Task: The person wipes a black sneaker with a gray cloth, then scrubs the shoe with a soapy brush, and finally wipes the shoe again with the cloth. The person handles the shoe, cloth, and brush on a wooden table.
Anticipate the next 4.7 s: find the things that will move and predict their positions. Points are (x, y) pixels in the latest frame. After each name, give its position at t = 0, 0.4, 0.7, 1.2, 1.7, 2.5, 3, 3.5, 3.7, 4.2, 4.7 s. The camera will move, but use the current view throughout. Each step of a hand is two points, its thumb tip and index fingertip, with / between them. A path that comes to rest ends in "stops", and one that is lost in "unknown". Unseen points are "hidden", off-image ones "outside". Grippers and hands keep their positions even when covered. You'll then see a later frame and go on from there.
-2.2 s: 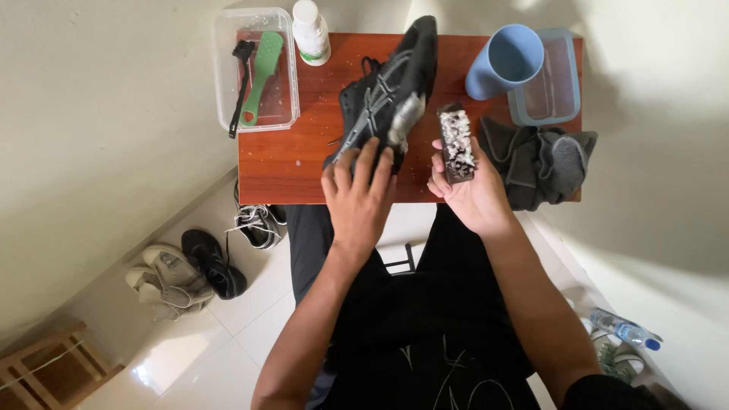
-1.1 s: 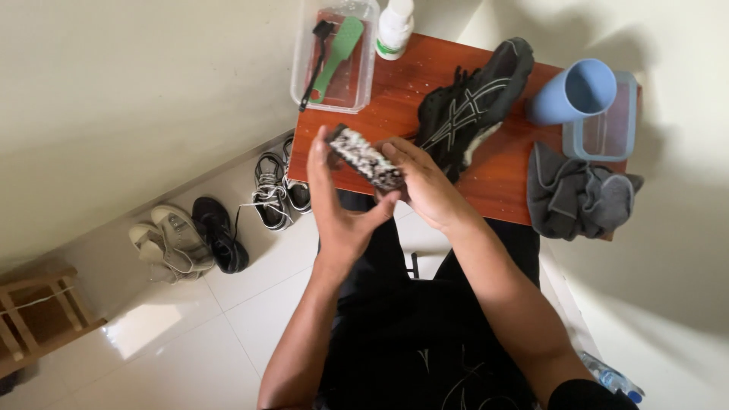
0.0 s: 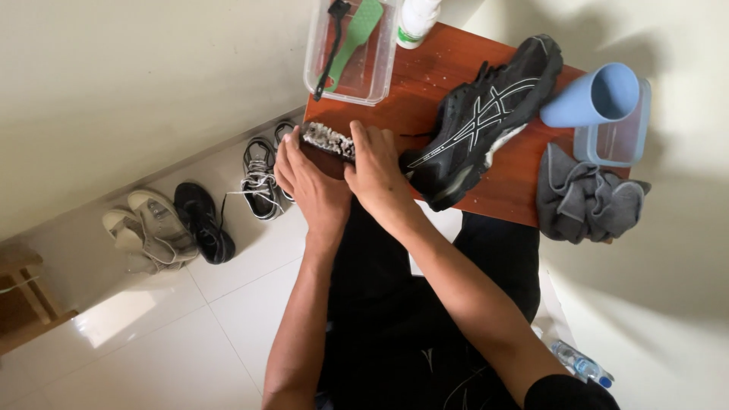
black sneaker with white stripes: (484, 120) (484, 120) (484, 120) (484, 120) (484, 120) (484, 120) (484, 120) (484, 120) (484, 120) (494, 108) (497, 109)
gray cloth: (589, 199) (589, 199) (589, 199) (589, 199) (597, 199) (600, 193) (679, 179) (632, 194) (588, 171) (589, 186) (584, 190)
left hand: (342, 166)/(289, 136) (382, 167)/(336, 140) (476, 181)/(455, 149) (578, 217)/(601, 187) (548, 192)/(572, 176) (610, 171)/(603, 164) (718, 174)/(688, 175) (659, 185)/(671, 149) (543, 187)/(523, 139) (473, 187)/(466, 145) (470, 188)/(467, 147)
right hand: (348, 167)/(354, 123) (379, 170)/(395, 120) (477, 174)/(505, 132) (582, 188)/(611, 166) (558, 189)/(571, 175) (685, 159)/(678, 154) outside (612, 158)/(630, 153) (636, 146)/(658, 133) (527, 137)/(527, 111) (501, 166)/(486, 152)

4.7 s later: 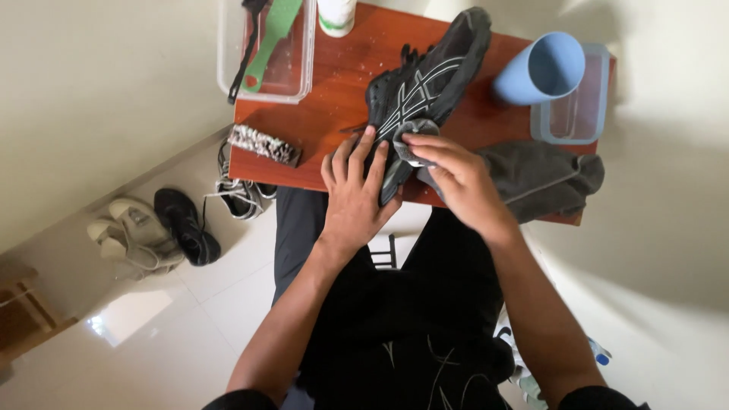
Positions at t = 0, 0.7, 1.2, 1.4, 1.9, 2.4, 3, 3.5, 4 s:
black sneaker with white stripes: (424, 97) (417, 98) (405, 99) (405, 102) (406, 98) (405, 101) (402, 100) (404, 98) (410, 98)
gray cloth: (524, 177) (499, 170) (473, 124) (470, 127) (467, 126) (483, 144) (481, 158) (481, 154) (478, 148)
left hand: (401, 184)/(387, 142) (388, 178)/(371, 130) (372, 158)/(360, 114) (371, 157)/(360, 114) (371, 162)/(365, 117) (366, 154)/(358, 114) (367, 153)/(357, 112) stops
right hand: (426, 160)/(407, 146) (455, 151)/(506, 119) (391, 119)/(402, 90) (380, 154)/(394, 89) (380, 153)/(395, 87) (562, 112)/(594, 106) (437, 117)/(435, 104) (434, 121)/(437, 100) (516, 128)/(531, 114)

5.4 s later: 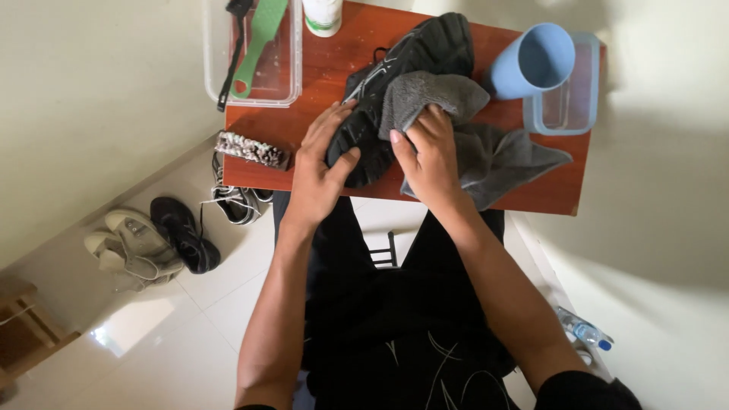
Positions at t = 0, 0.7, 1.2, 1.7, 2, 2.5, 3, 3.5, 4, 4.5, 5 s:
gray cloth: (467, 137) (463, 130) (477, 130) (464, 145) (466, 147) (463, 144) (462, 137) (466, 136) (463, 135) (452, 137) (469, 149)
left hand: (361, 148)/(353, 111) (360, 146)/(353, 111) (359, 142)/(353, 108) (359, 145)/(352, 110) (359, 148)/(352, 111) (357, 146)/(350, 113) (356, 147)/(351, 109) (350, 139)/(348, 104) (352, 140)/(348, 104) (352, 146)/(350, 109) (343, 130)/(344, 101)
right hand: (392, 129)/(390, 120) (396, 129)/(394, 116) (404, 108)/(417, 99) (407, 173)/(408, 157) (420, 158)/(421, 144) (407, 173)/(408, 146) (392, 140)/(397, 112) (406, 136)/(410, 128) (411, 146)/(414, 135) (383, 137)/(389, 140) (462, 145)/(475, 122)

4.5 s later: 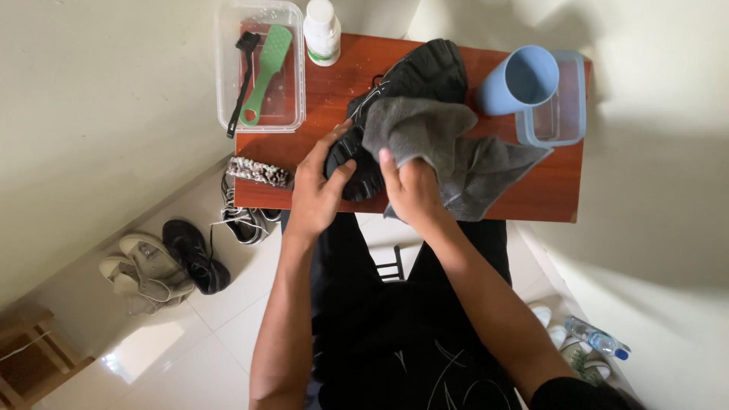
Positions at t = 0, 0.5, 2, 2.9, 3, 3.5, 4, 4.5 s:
black sneaker with white stripes: (396, 112) (399, 109) (403, 100) (393, 112) (395, 113) (398, 114) (401, 117) (411, 124)
gray cloth: (447, 150) (462, 161) (458, 162) (462, 169) (467, 169) (493, 162) (513, 175) (532, 180)
left hand: (352, 163)/(348, 130) (342, 149)/(342, 122) (340, 149)/(332, 124) (337, 153)/(333, 126) (339, 154)/(338, 127) (352, 156)/(342, 129) (362, 163)/(346, 126) (383, 187)/(374, 157)
right hand: (381, 153)/(387, 156) (455, 158)/(466, 136) (462, 145)/(462, 125) (491, 157)/(506, 174) (506, 171)/(526, 180) (430, 190)/(424, 149) (489, 201)/(498, 197) (520, 192)/(530, 177)

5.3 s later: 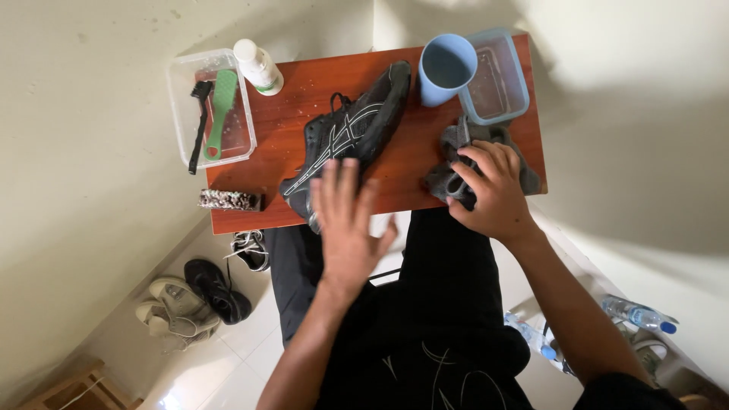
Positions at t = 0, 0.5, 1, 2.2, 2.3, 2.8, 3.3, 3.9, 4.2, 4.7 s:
gray cloth: (481, 165) (478, 161) (496, 158) stops
blue translucent container: (496, 77) (496, 77) (496, 77) (501, 62) (504, 60) (500, 65) stops
left hand: (391, 215)/(376, 180) (466, 206)/(481, 171) (495, 211)/(497, 165) (488, 194)/(484, 161) (486, 196)/(486, 159) (487, 222)/(475, 169) (357, 212)/(319, 180) (335, 214)/(299, 189) (311, 231)/(280, 204) (216, 242)/(189, 229)
right hand: (451, 197)/(453, 166) (476, 196)/(511, 148) (524, 190)/(529, 134) (489, 115)/(505, 99) (494, 119)/(512, 89) (500, 145)/(535, 107) (426, 101)/(463, 26) (421, 94)/(456, 25) (395, 110)/(436, 29) (252, 215)/(224, 168)

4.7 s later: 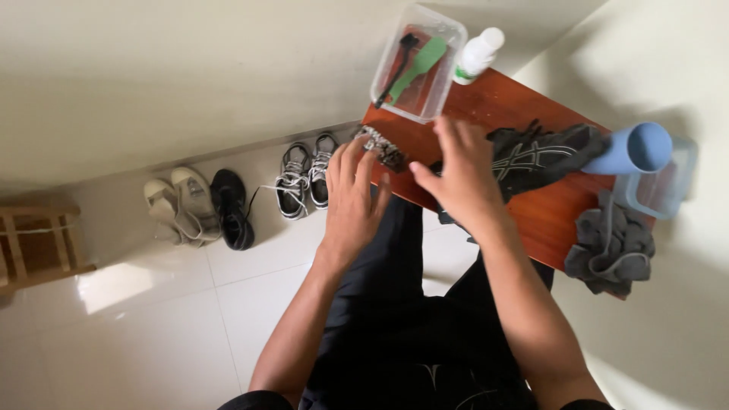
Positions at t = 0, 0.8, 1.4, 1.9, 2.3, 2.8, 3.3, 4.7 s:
soapy wooden scrub brush: (382, 148) (398, 160) (618, 188) (622, 187) (620, 175) (625, 173) (683, 159) (648, 179)
left hand: (387, 175)/(379, 151) (395, 179)/(366, 135) (583, 222)/(572, 184) (607, 209)/(595, 180) (592, 192)/(599, 168) (606, 190)/(604, 168) (672, 176)/(664, 156) (626, 199)/(635, 208)
right hand: (414, 171)/(431, 118) (401, 180)/(420, 147) (638, 199)/(656, 165) (650, 199)/(673, 172) (669, 153)/(683, 154) (648, 139)/(629, 153) outside (645, 186)/(659, 193)

